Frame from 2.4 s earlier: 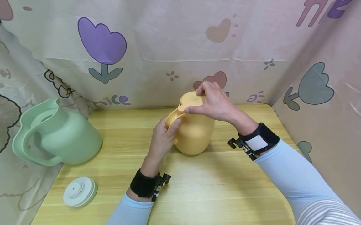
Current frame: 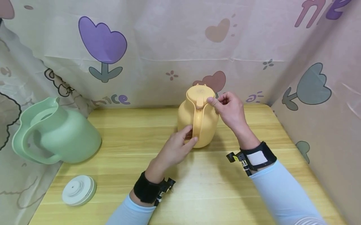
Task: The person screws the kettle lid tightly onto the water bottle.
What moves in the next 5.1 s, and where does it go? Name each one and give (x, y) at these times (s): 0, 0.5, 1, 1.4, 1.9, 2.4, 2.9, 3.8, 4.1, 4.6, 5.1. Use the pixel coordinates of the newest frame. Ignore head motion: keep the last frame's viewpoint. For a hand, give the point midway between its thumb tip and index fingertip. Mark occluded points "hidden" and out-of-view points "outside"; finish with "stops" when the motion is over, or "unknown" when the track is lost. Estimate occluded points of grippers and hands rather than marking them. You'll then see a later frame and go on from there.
yellow thermos jug: (198, 121) (198, 121) (201, 121) (207, 119) (221, 115) (237, 113) (252, 109) (260, 108) stops
yellow jug lid: (200, 94) (200, 94) (207, 95) (214, 93) (229, 90) (249, 87) (267, 85) (276, 83) stops
left hand: (202, 134) (200, 141) (200, 157) (206, 173) (206, 178) (205, 179) (204, 179) (203, 180) (199, 174) (164, 146) (95, 131)
right hand: (216, 100) (207, 117) (214, 118) (226, 114) (242, 109) (262, 106) (280, 101) (294, 98) (294, 98) (231, 118) (210, 134)

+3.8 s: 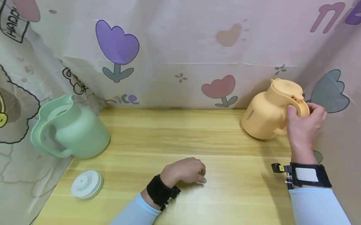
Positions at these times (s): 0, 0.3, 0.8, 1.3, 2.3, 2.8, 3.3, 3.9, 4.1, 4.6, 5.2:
green thermos jug: (78, 129) (78, 129) (78, 129) (78, 129) (79, 128) (81, 127) (101, 125) (154, 123) (165, 123) (179, 124) (185, 126)
left hand: (208, 183) (204, 176) (171, 147) (105, 128) (43, 127) (47, 128) (73, 123) (136, 118) (149, 119) (166, 119) (174, 118)
right hand: (306, 104) (306, 104) (239, 122) (217, 137) (209, 146) (210, 146) stops

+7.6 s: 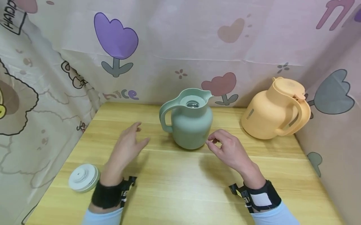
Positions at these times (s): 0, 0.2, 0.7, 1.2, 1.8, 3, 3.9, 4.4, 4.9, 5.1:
green and white jug lid: (84, 178) (84, 178) (89, 177) (110, 166) (142, 150) (188, 134) (197, 121) (202, 90) (192, 88) (188, 89)
left hand: (145, 131) (119, 146) (98, 165) unknown
right hand: (211, 144) (211, 144) (211, 144) (211, 144) (211, 144) (207, 133) (213, 120) (216, 86) (206, 85) (200, 86)

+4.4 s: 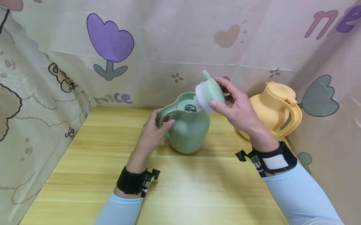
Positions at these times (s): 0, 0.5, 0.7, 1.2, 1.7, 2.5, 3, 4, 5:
green and white jug lid: (209, 96) (201, 93) (197, 94) (192, 102) (191, 104) stops
left hand: (170, 114) (175, 120) (179, 122) (179, 126) (180, 126) (179, 127) stops
right hand: (216, 90) (205, 89) (200, 90) (193, 98) (191, 102) stops

